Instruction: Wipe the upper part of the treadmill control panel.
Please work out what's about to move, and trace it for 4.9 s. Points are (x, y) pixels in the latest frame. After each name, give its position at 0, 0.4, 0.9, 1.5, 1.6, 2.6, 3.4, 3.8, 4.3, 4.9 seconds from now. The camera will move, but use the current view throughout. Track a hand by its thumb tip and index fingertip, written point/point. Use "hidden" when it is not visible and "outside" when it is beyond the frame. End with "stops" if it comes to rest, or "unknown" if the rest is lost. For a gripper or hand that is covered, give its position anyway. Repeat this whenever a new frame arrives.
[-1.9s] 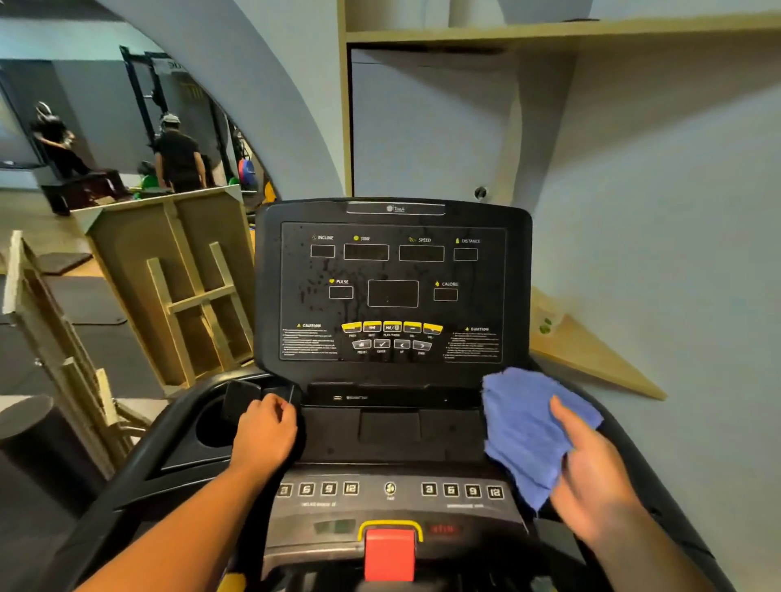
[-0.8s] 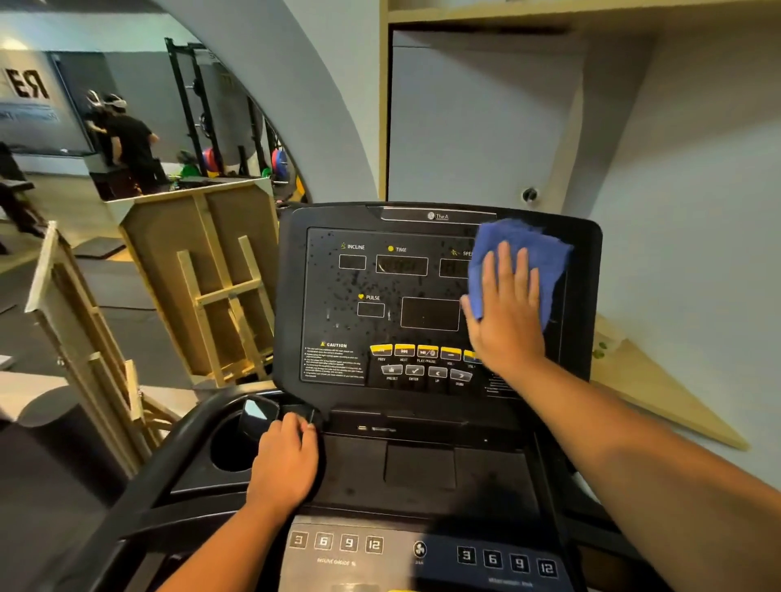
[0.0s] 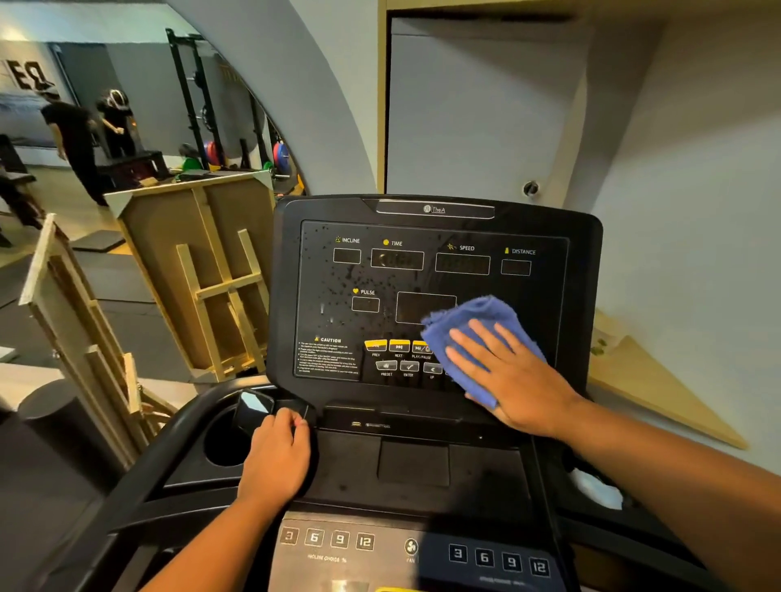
blue towel: (480, 345) (455, 313) (420, 369) (381, 330) (366, 309) (309, 339) (293, 218) (278, 322) (309, 294) (302, 343)
right hand: (472, 388)/(455, 343) (434, 359)/(427, 310) (423, 408)/(399, 373) (381, 370)/(365, 332) (369, 345)/(356, 306) (332, 379)/(294, 347) (301, 251)/(279, 207) (295, 368)/(265, 333) (341, 321)/(301, 291) (328, 382)/(293, 344)

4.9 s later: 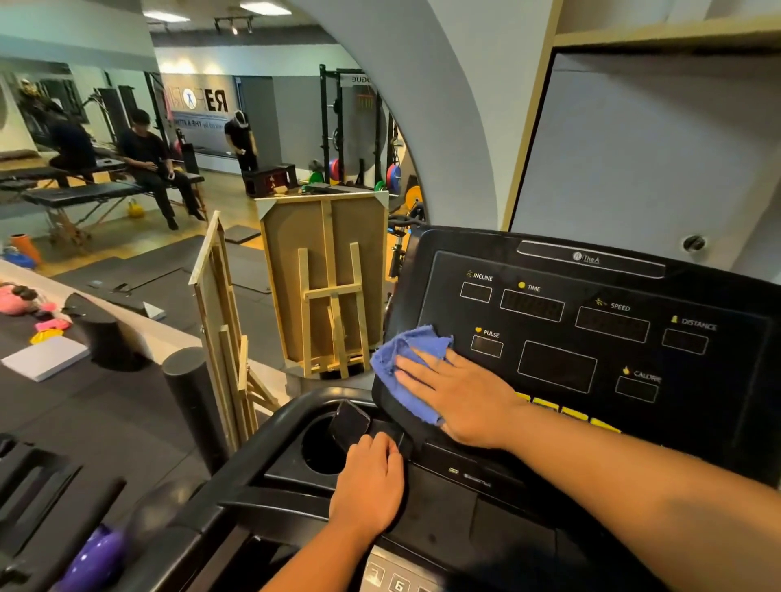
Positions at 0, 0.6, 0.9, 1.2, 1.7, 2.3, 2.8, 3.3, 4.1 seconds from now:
blue towel: (412, 371) (446, 306) (445, 353) (517, 246) (502, 293) (434, 416) (492, 444) (498, 373) (520, 356)
right hand: (433, 418)/(404, 370) (442, 353)/(440, 296) (471, 390)/(442, 338) (497, 291)/(507, 234) (513, 339)/(501, 280) (444, 458)/(422, 407) (508, 481)/(482, 429) (512, 428)/(490, 369) (538, 402)/(514, 345)

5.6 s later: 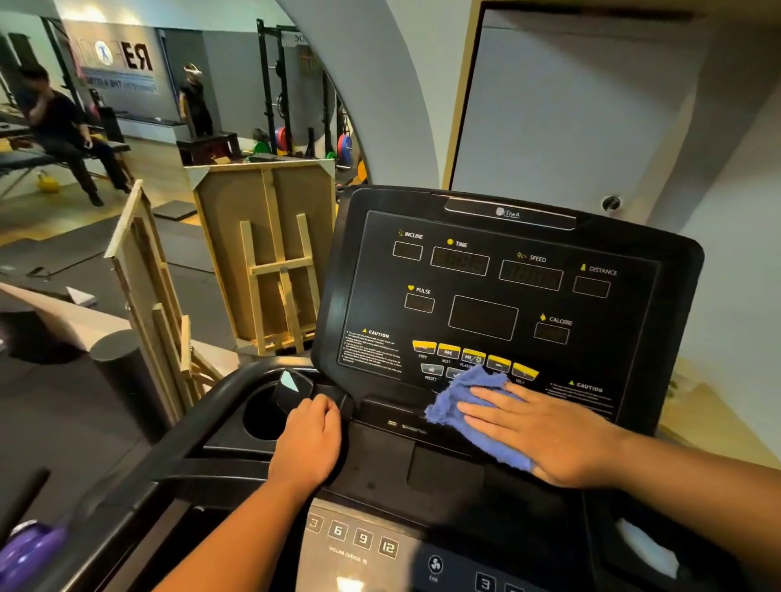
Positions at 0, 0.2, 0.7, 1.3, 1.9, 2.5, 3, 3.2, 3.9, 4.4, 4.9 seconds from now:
blue towel: (482, 415) (442, 405) (465, 407) (487, 417) (507, 315) (570, 264) (619, 237) (575, 314) (596, 387) (537, 421) (416, 390)
right hand: (503, 445)/(471, 405) (458, 434)/(429, 394) (486, 437)/(458, 396) (512, 458)/(478, 408) (506, 363)/(497, 309) (551, 310)/(551, 260) (612, 285)/(608, 233) (568, 360)/(561, 307) (585, 428)/(586, 373) (549, 461)/(517, 421) (437, 425)/(412, 389)

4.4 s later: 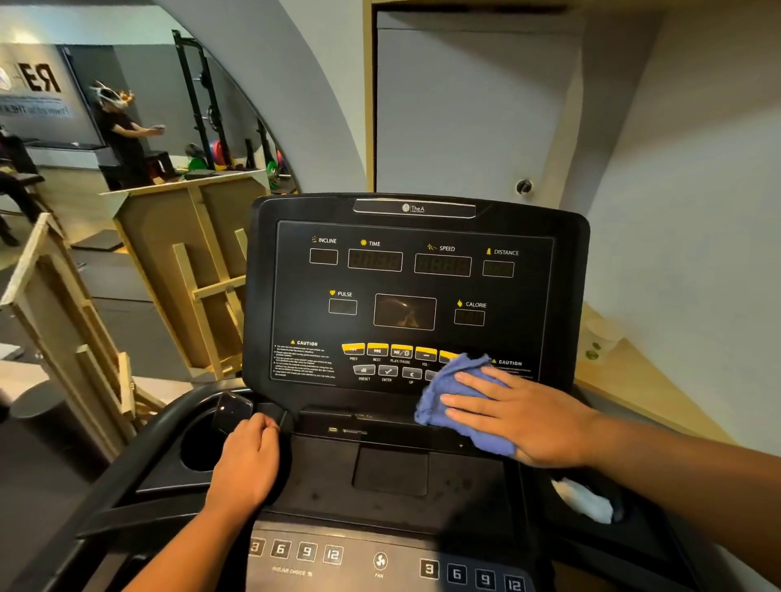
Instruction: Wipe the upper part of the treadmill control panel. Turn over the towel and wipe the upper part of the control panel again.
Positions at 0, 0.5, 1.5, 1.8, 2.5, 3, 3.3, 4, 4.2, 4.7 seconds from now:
blue towel: (467, 403) (351, 393) (519, 355) (496, 422) (412, 565) (304, 574) (250, 584) outside (288, 559) (319, 564)
left hand: (269, 425)/(281, 437) (265, 426)/(278, 438) (266, 426)/(279, 438) (267, 427)/(277, 442) (343, 490)/(356, 430) (184, 575)/(251, 476) (111, 589)/(217, 481) (110, 574)/(197, 491) (232, 500)/(239, 474) outside/(294, 589)
right hand: (482, 438)/(450, 406) (375, 424)/(347, 393) (503, 394)/(504, 344) (487, 465)/(478, 412) (468, 454)/(402, 456) (413, 554)/(376, 441) (374, 567)/(313, 508) (330, 526)/(301, 530) (347, 488)/(320, 498) (375, 465)/(359, 461)

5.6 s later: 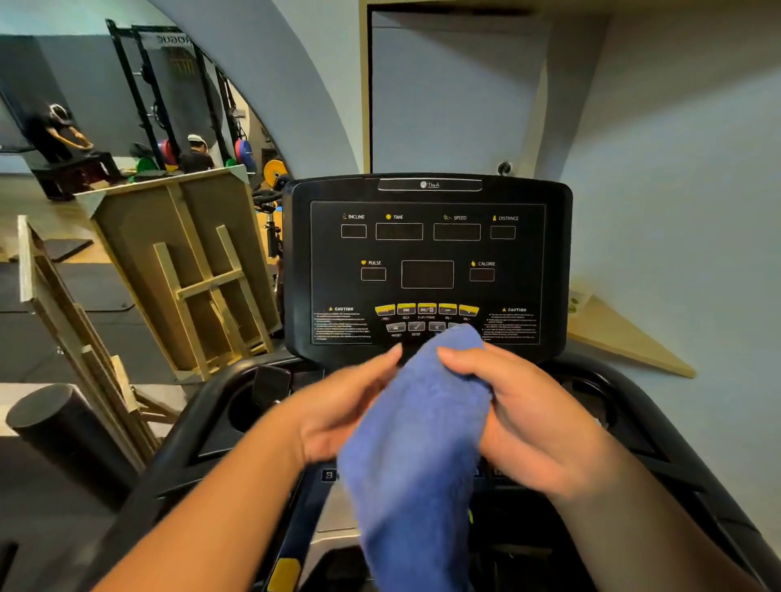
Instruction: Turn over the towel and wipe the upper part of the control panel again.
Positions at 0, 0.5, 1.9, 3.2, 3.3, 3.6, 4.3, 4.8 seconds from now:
blue towel: (415, 458) (437, 406) (439, 425) (326, 298) (311, 263) (323, 236) (350, 232) (330, 209)
left hand: (416, 353)/(437, 386) (385, 375)/(392, 355) (399, 400)/(403, 386) (331, 283)/(336, 278) (315, 242)/(313, 245) (348, 240)/(331, 201) (386, 236)/(358, 198) (365, 213)/(339, 175)
right hand: (433, 366)/(411, 361) (464, 383)/(449, 363) (464, 399)/(465, 401) (575, 421)/(580, 428) (575, 418)/(577, 428) (560, 415)/(564, 426) (557, 409)/(554, 406) (557, 405)/(553, 402)

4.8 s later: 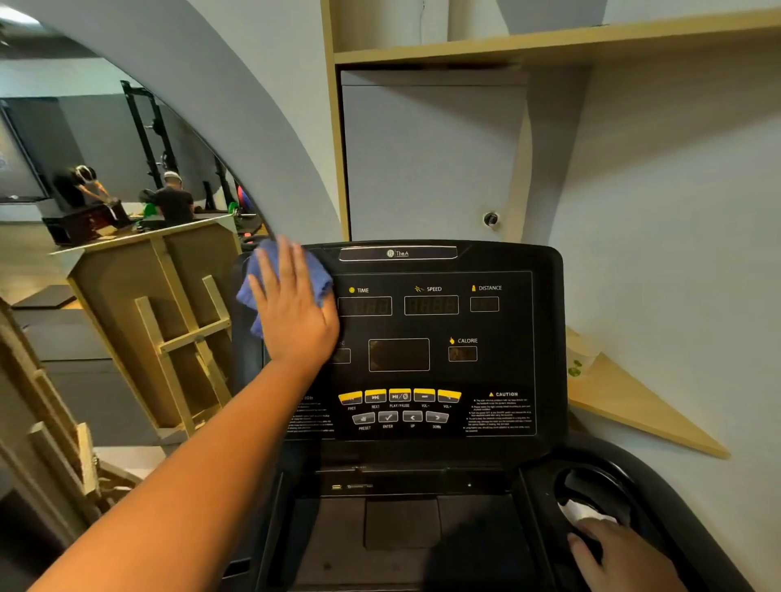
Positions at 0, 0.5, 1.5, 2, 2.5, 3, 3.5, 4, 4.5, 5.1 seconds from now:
blue towel: (284, 284) (286, 282) (386, 282) (454, 331) (527, 324) (550, 350) (436, 317) (338, 330) (431, 361) (280, 361)
left hand: (325, 286)/(295, 246) (328, 283)/(293, 243) (414, 313)/(417, 265) (472, 369)/(493, 323) (548, 360)/(566, 313) (573, 388)/(587, 345) (474, 329)/(444, 284) (374, 354)/(356, 307) (453, 401)/(460, 350) (323, 365)/(283, 332)
right hand: (562, 517)/(558, 508) (563, 514)/(556, 502) (570, 532)/(569, 532) (570, 530)/(564, 511) (572, 528)/(563, 505) (575, 527)/(570, 509) (574, 526)/(568, 514) (568, 526)/(562, 516) (571, 529)/(562, 514) (572, 527)/(558, 507)

